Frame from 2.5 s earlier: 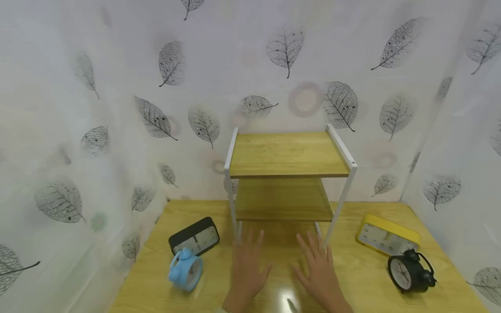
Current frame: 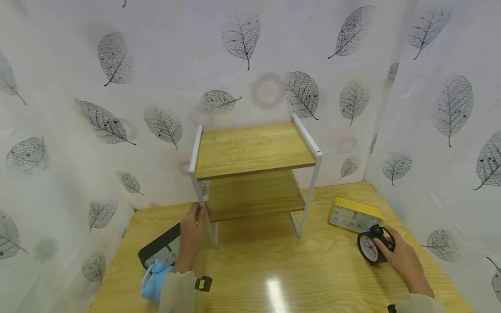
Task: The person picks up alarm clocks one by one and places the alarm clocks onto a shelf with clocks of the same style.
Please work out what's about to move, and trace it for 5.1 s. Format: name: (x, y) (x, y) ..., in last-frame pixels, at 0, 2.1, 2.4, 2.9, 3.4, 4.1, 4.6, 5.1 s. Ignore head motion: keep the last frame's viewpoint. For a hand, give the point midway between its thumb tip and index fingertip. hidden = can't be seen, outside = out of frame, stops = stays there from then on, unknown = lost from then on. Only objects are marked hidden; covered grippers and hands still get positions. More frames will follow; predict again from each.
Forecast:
black twin-bell alarm clock: (374, 245) hidden (364, 219) (322, 209) (298, 218) (284, 226) (280, 229) (274, 226)
left hand: (205, 206) (207, 209) (205, 208) (204, 207) (204, 207) (269, 234) (278, 239) (274, 236)

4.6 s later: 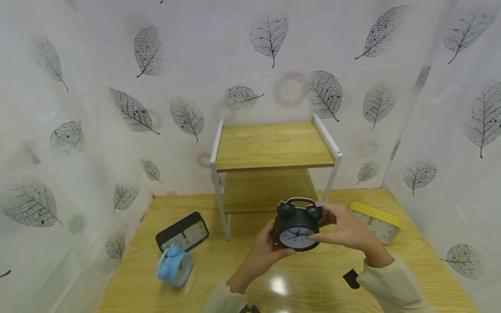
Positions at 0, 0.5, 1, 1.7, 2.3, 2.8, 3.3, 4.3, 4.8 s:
black twin-bell alarm clock: (297, 226) (293, 223) (297, 227) (295, 231) (307, 229) (310, 231) (312, 228) (322, 182) (312, 149)
left hand: (293, 236) (288, 233) (293, 237) (292, 239) (269, 236) (210, 199) (227, 191) (223, 195) (225, 197)
right hand: (308, 227) (306, 221) (291, 215) (291, 230) (301, 226) (304, 229) (306, 225) (314, 175) (305, 137)

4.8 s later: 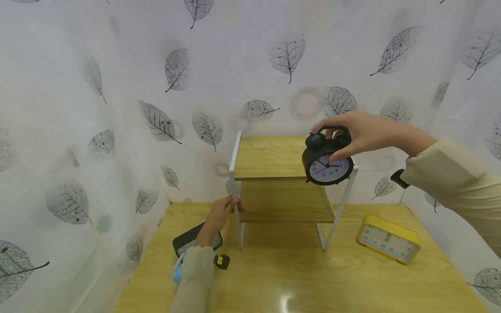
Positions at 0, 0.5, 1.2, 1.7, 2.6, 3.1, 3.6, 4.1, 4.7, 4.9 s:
black twin-bell alarm clock: (327, 159) (329, 138) (328, 140) (329, 140) (323, 138) stops
right hand: (320, 147) (321, 125) (321, 127) (322, 128) (313, 125) (314, 126) (313, 125) (320, 115) (355, 137) (362, 160)

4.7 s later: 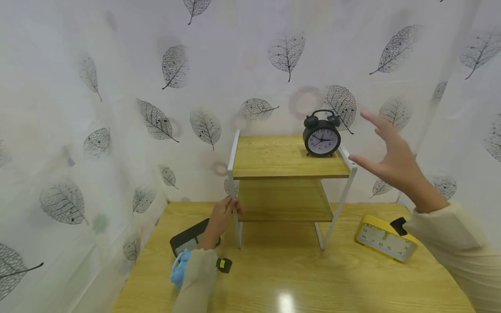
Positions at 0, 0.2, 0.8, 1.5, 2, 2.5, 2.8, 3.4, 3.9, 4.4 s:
light blue twin-bell alarm clock: (182, 269) (182, 269) (182, 269) (182, 269) (182, 269) (182, 269) (182, 269) (182, 269) (192, 268) (194, 267)
left hand: (238, 204) (238, 204) (238, 204) (238, 203) (237, 198) (228, 207) (217, 217) (192, 245) (189, 255) (194, 257)
right hand: (355, 136) (362, 159) (355, 202) (336, 211) stops

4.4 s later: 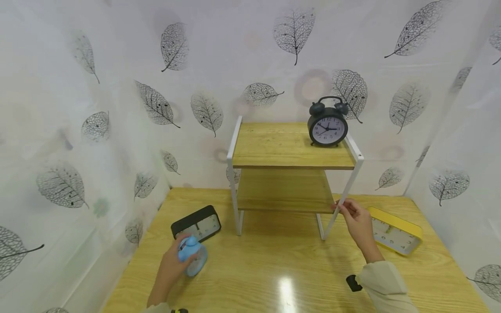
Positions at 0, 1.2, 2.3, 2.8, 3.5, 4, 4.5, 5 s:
light blue twin-bell alarm clock: (193, 256) (199, 254) (224, 237) (242, 236) (261, 243) (264, 231) (264, 231) (260, 229)
left hand: (194, 245) (192, 257) (220, 240) (237, 239) (255, 244) (256, 236) (256, 236) (251, 234)
right hand: (338, 204) (338, 204) (346, 201) (322, 213) (275, 243) (280, 233) (279, 233) (298, 226)

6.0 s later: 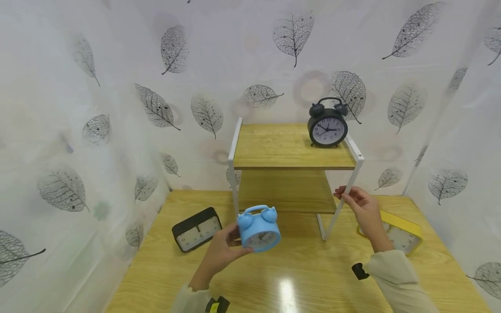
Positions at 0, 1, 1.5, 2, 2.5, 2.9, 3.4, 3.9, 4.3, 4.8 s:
light blue twin-bell alarm clock: (259, 230) (251, 214) (245, 190) (245, 176) (243, 143) (243, 123) (256, 123) (260, 126) (264, 128) (272, 127)
left hand: (251, 237) (242, 219) (235, 196) (235, 183) (233, 149) (236, 129) (248, 130) (251, 132) (255, 132) (262, 131)

